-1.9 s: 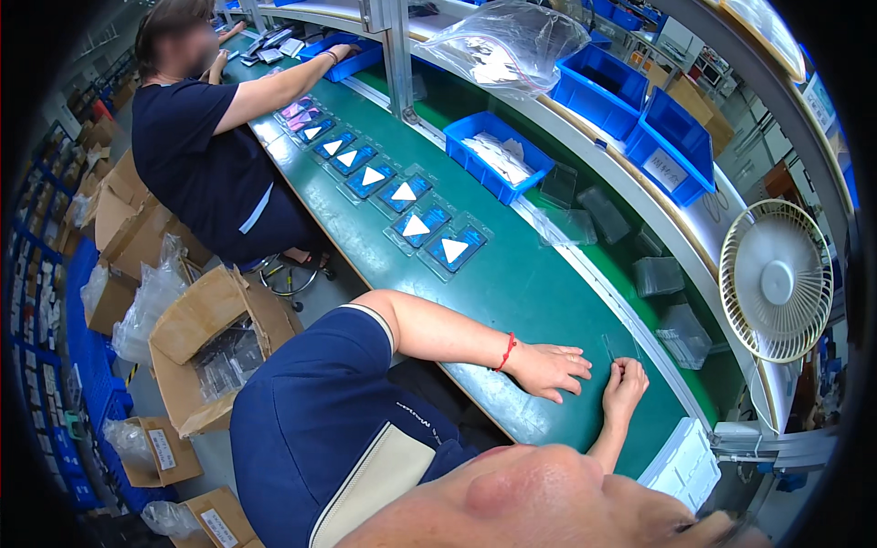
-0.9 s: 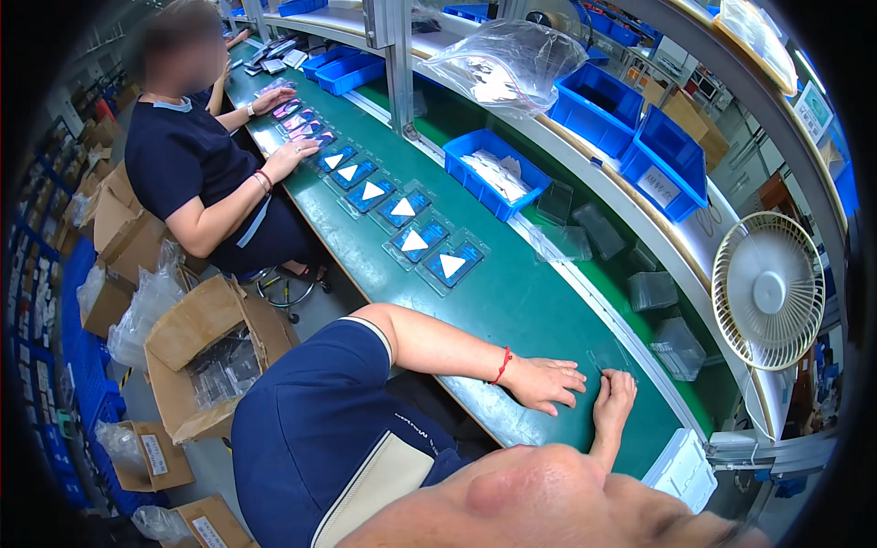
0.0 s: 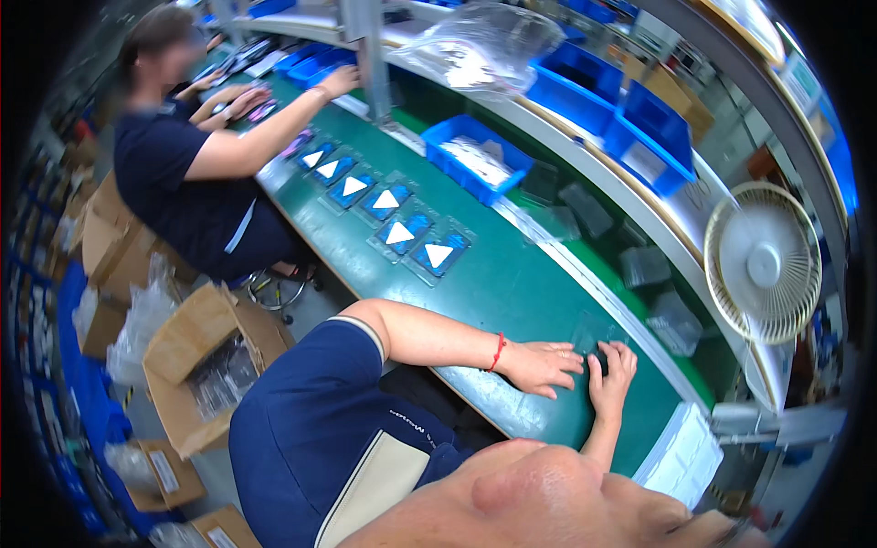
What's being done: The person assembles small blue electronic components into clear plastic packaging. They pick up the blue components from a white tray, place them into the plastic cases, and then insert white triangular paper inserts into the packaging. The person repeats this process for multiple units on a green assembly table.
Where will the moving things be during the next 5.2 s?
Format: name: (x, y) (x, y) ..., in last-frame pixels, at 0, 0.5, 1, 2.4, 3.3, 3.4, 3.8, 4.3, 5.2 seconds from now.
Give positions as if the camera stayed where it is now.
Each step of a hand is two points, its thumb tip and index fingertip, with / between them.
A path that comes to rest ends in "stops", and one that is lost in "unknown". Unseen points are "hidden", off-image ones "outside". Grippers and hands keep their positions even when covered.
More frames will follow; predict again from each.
white plastic tray: (681, 456) (688, 478) (683, 486) outside outside stops
clear plastic case: (598, 340) (586, 342) (586, 342) (586, 342) (596, 349) (604, 360) (630, 400) (639, 443) (639, 443)
clear plastic case: hidden hidden hidden hidden (548, 222) (548, 222) (557, 251) (591, 305) (565, 342)
left hand: (550, 398)/(568, 388) (551, 355)/(567, 353) (549, 350)/(563, 352) (550, 357)/(558, 356) (535, 252)/(529, 224) (533, 248)/(526, 230) (541, 275)/(540, 260) (565, 355)/(591, 323) (568, 312)/(565, 317)
right hand: (595, 357)/(601, 346) (669, 419)/(687, 419) (640, 472)/(647, 481) (564, 535)/outside (533, 373)/(547, 371) (555, 385)/(565, 391) (604, 399)/(631, 392) (586, 301)/(607, 301) (566, 326)/(595, 305)

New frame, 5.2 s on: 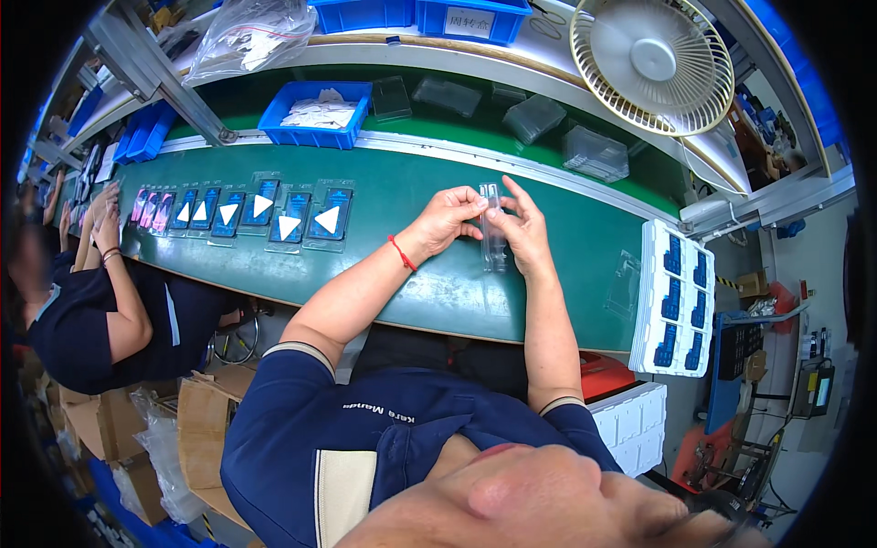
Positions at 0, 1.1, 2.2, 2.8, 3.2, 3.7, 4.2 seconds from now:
clear plastic case: (495, 227) (581, 254) stops
clear plastic case: (492, 227) (534, 235) (542, 237) stops
clear plastic case: hidden hidden hidden (448, 155) (446, 174) (446, 205) (447, 239)
clear plastic case: hidden hidden hidden hidden hidden (456, 168) (395, 150)
stack of clear plastic cases: (533, 119) (533, 119) (532, 122) (483, 159) (484, 168) (462, 171) (541, 144)
left hand: (480, 199)/(481, 205) (472, 198)/(473, 204) (480, 202)/(478, 202) (444, 157)/(443, 160) (431, 156)/(425, 159) (451, 170)/(449, 176) (391, 149)/(397, 152)
right hand: (487, 213)/(505, 179) (516, 208)/(550, 190) (521, 117)/(544, 101) (476, 171)/(486, 146) (474, 176)/(487, 147) (453, 188)/(470, 153) (442, 187)/(464, 149)

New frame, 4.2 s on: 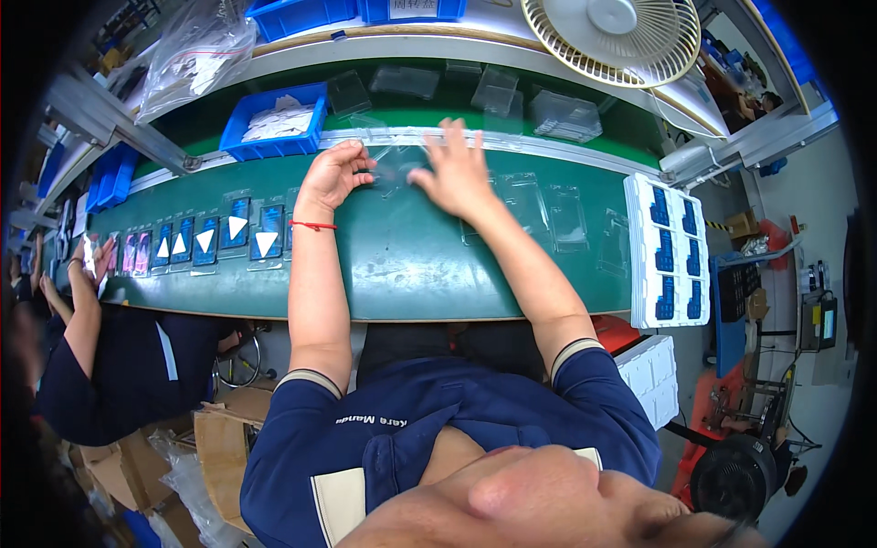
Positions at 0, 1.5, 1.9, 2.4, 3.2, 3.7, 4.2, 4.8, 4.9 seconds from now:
clear plastic case: (359, 145) (385, 213) stops
blue L-shaped component: (695, 299) (695, 289) (691, 293) (668, 285) (691, 247) (674, 238) (675, 225) (691, 206) (690, 199)
left hand: (355, 144)/(361, 147) (406, 261)/(382, 217) (399, 257)/(378, 221) (396, 256)/(376, 223) (388, 252)/(370, 227) (389, 254)/(375, 231) (385, 254)/(371, 232) stops
right hand: (413, 174)/(429, 131) (685, 283)/(693, 285) (686, 283)/(701, 284) (657, 282)/(671, 284) (681, 239)/(697, 242) (665, 240)/(675, 238) (661, 224)/(677, 221) (680, 200)/(703, 201) (679, 193)/(697, 195)

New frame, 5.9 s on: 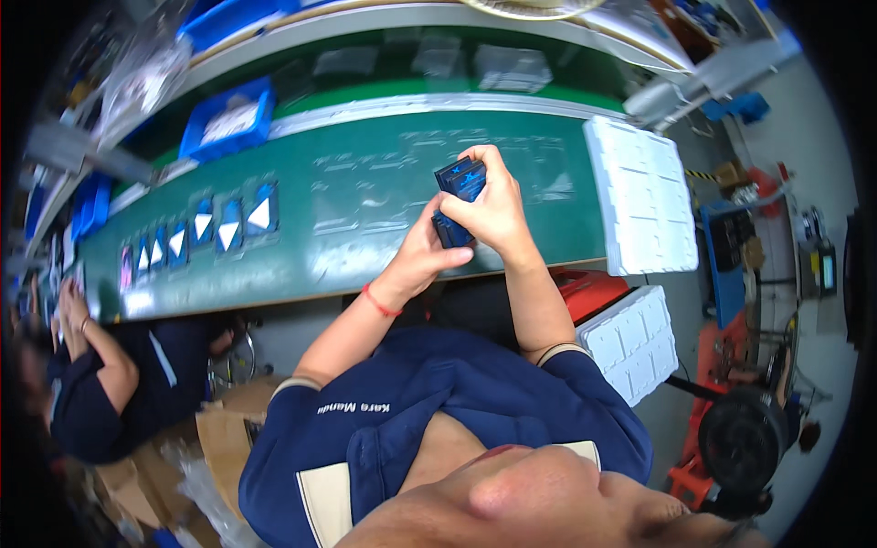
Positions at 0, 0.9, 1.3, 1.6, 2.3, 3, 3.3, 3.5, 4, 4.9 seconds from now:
clear plastic case: (551, 169) (551, 169) (551, 169) (551, 169) (551, 169) (551, 169) (551, 169) (551, 169) (551, 169) (536, 181)
blue L-shaped component: (460, 192) (332, 188) (306, 201) stops
blue L-shaped component: hidden (312, 243) (351, 228) (396, 187) (351, 202) stops
blue L-shaped component: hidden (297, 248) (321, 234) (329, 234) (431, 173) (405, 182) stops
blue L-shaped component: hidden (297, 246) (322, 234) (326, 233) (359, 223) (482, 172) (450, 178) stops
blue L-shaped component: hidden (292, 246) (321, 233) (326, 233) (355, 223) (384, 213) (430, 207) (516, 164) (498, 187) (498, 187)
blue L-shaped component: (544, 167) (280, 248) (303, 235) (307, 234) (334, 224) (362, 216) (400, 202) (387, 206) (433, 206) (529, 176)
left hand: (469, 252)/(464, 196) (315, 262)/(319, 233) (354, 254)/(349, 228) (345, 245)/(344, 220) (366, 235)/(366, 207) (380, 222)/(384, 197) (419, 219)/(409, 189) (408, 220)/(393, 193) (445, 225)/(425, 177) (245, 113)/(257, 98)
right hand: (446, 195)/(466, 159) (351, 176)/(358, 148) (352, 221)/(347, 204) (402, 180)/(413, 156) (443, 174)/(459, 152) (486, 176)/(511, 159) (426, 211)/(435, 206) (520, 161)/(524, 157) (434, 214)/(437, 195) (519, 191)/(534, 164)

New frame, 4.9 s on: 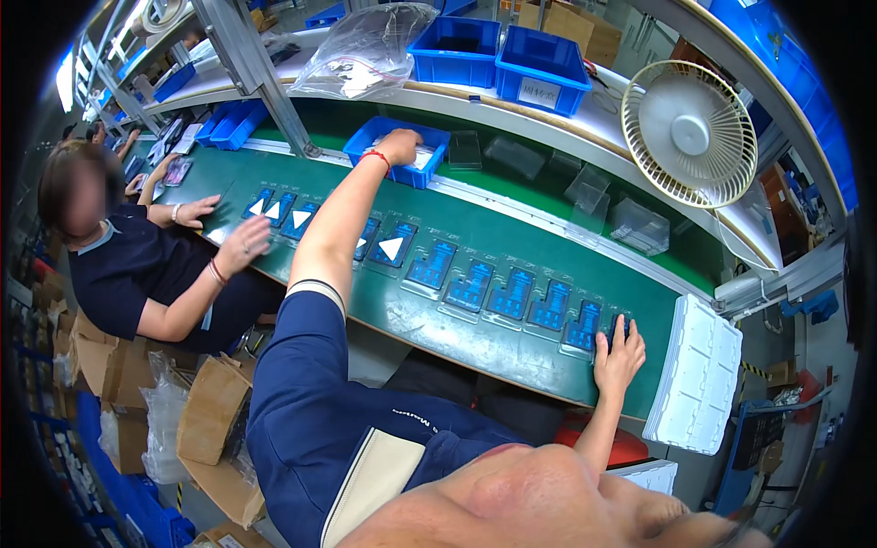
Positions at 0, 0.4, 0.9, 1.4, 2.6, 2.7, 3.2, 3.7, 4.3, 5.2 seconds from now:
white triangular paper insert: hidden hidden (384, 127) (450, 240) (435, 266) stops
white triangular paper insert: hidden hidden hidden (435, 235) (463, 286) (483, 289) (471, 283) stops
white triangular paper insert: hidden hidden hidden (433, 233) (456, 286) (462, 287) (519, 294) stops
white triangular paper insert: hidden hidden hidden (430, 233) (453, 285) (457, 286) (533, 291) (552, 303) stops
white triangular paper insert: hidden hidden hidden (427, 232) (448, 285) (452, 286) (471, 298) (524, 310) (580, 322) (583, 323)
left hand: (407, 151)/(422, 144) (416, 145)/(415, 141) (382, 122)/(381, 121) (441, 236)/(437, 225) (463, 288)/(465, 279) (467, 287)/(469, 279) (482, 302)/(487, 294) (514, 333)/(521, 287) (400, 161)/(394, 149) (419, 152)/(418, 144)
right hand: (601, 337)/(623, 318) (602, 338)/(623, 319) (602, 337)/(623, 317) (462, 250)/(470, 242) (473, 284)/(477, 283) (492, 283)/(495, 283) (534, 296)/(539, 295) (523, 325)/(523, 317) (573, 332)/(590, 318) (580, 327)/(597, 313)

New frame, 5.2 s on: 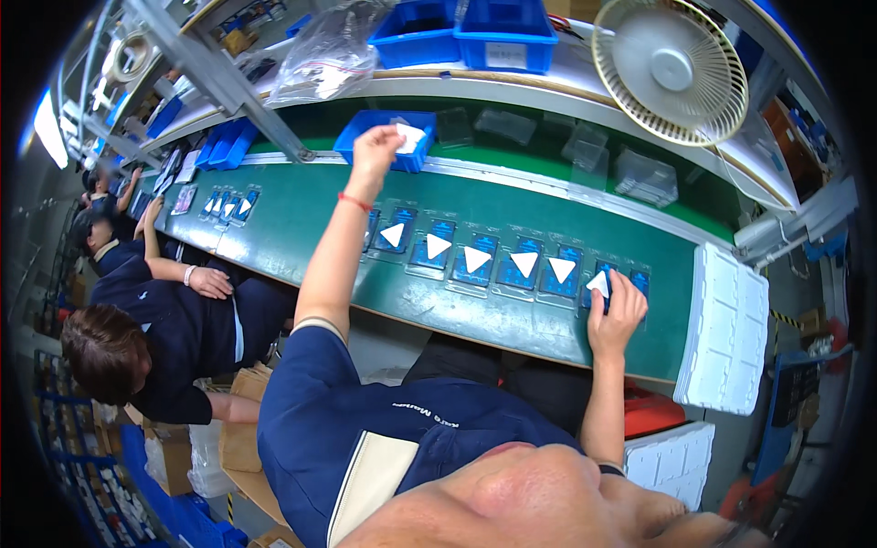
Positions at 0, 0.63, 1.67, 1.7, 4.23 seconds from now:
white plastic tray: (725, 329) (725, 329) (725, 329) (725, 329) (665, 477)
clear plastic case: (637, 288) (630, 289) (518, 257) (512, 254) (430, 237)
clear plastic case: (598, 288) (598, 288) (473, 257) (467, 253) (392, 230)
clear plastic case: (560, 273) (560, 273) (428, 243) (421, 241) (363, 224)
clear plastic case: (519, 266) (519, 266) (385, 245) (380, 242) (332, 225)
clear plastic case: (474, 260) (474, 258) (349, 247) (344, 244) (303, 220)
clear plastic case: (433, 247) (433, 247) (335, 220) (332, 218) (291, 212)
blue L-shaped component: (434, 245) (434, 245) (336, 219) (333, 217) (291, 212)
blue L-shaped component: (476, 259) (478, 256) (347, 245) (343, 242) (303, 220)
blue L-shaped component: (519, 264) (519, 264) (384, 245) (379, 243) (332, 225)
blue L-shaped component: (560, 271) (560, 271) (427, 243) (421, 241) (363, 224)
blue L-shaped component: (599, 284) (599, 284) (472, 257) (466, 253) (392, 230)
blue L-shaped component: (639, 284) (629, 287) (515, 255) (509, 251) (430, 237)
white triangular paper insert: (436, 245) (436, 245) (334, 220) (330, 218) (295, 213)
white triangular paper insert: (476, 259) hidden (349, 244) (343, 241) (309, 227)
white triangular paper insert: (525, 263) (525, 263) (388, 242) (384, 240) (337, 228)
white triangular paper insert: (562, 269) (562, 269) (427, 240) (422, 237) (365, 221)
white triangular paper insert: (599, 284) (591, 279) (475, 253) (468, 251) (394, 230)
white triangular paper insert: (407, 137) (635, 289) hidden hidden (431, 236)
clear case with blue component and white triangle: (395, 232) (395, 232) (309, 216) (305, 213) (274, 209)
clear case with blue component and white triangle: (369, 230) (369, 230) (277, 224) (274, 222) (258, 206)
left hand: (404, 137)/(402, 129) (484, 272)/(485, 253) (324, 218)/(302, 206) (316, 215)/(295, 203) unknown
right hand: (594, 289)/(610, 272) (635, 287)/(647, 278) (472, 297)/(481, 255) (462, 294)/(472, 253) (660, 433)/(668, 446)

